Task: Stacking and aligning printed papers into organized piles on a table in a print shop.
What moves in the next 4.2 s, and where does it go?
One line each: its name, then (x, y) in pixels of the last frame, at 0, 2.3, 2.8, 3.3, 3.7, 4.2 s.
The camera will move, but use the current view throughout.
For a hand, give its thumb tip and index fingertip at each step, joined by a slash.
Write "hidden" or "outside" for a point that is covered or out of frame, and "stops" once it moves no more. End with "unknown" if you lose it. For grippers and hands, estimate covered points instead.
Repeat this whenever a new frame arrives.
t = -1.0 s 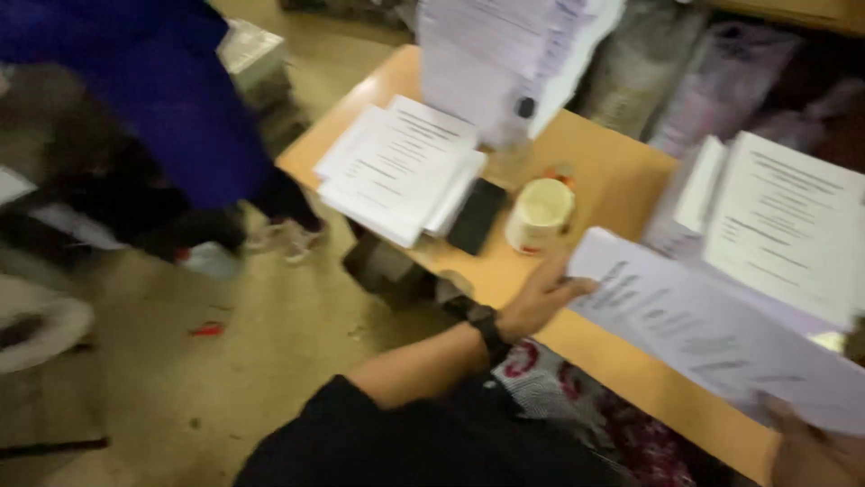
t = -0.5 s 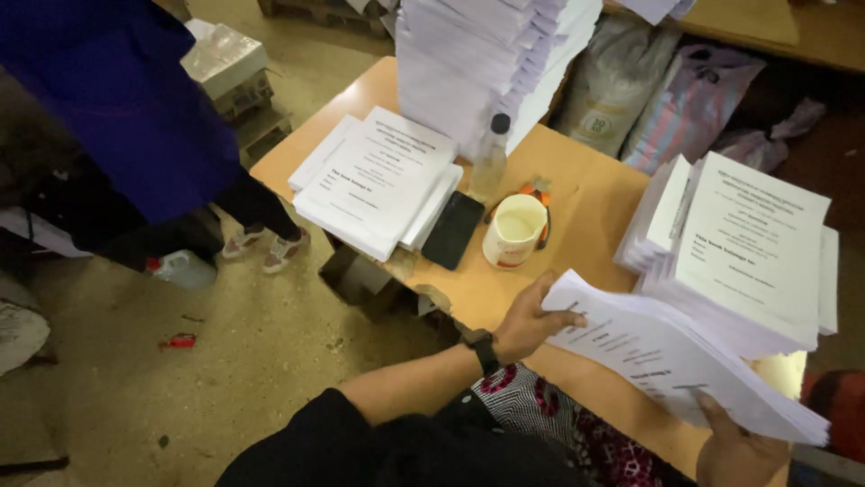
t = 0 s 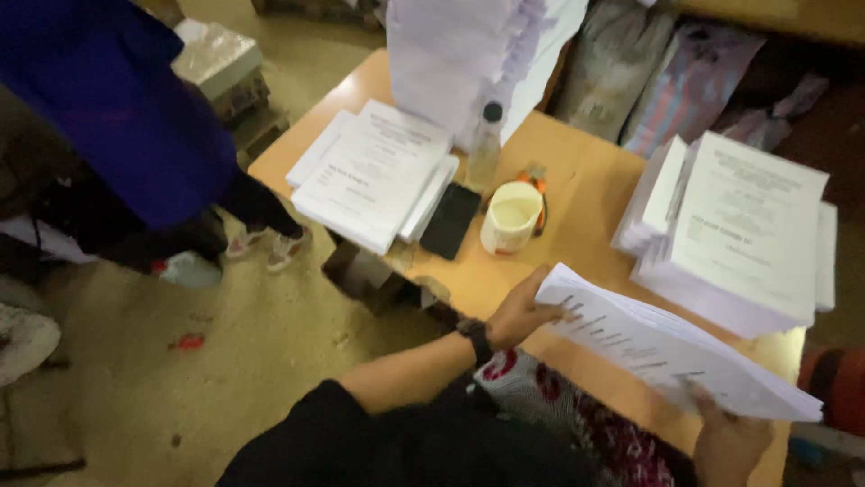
bundle of printed white sheets: (672, 346) (610, 315) (600, 315) (704, 351) (721, 349) (799, 201)
left hand: (572, 312)/(566, 282) (561, 338)/(558, 310) (581, 330)/(574, 304) (565, 321)/(566, 303) (636, 295)/(643, 276) (716, 177)/(698, 169)

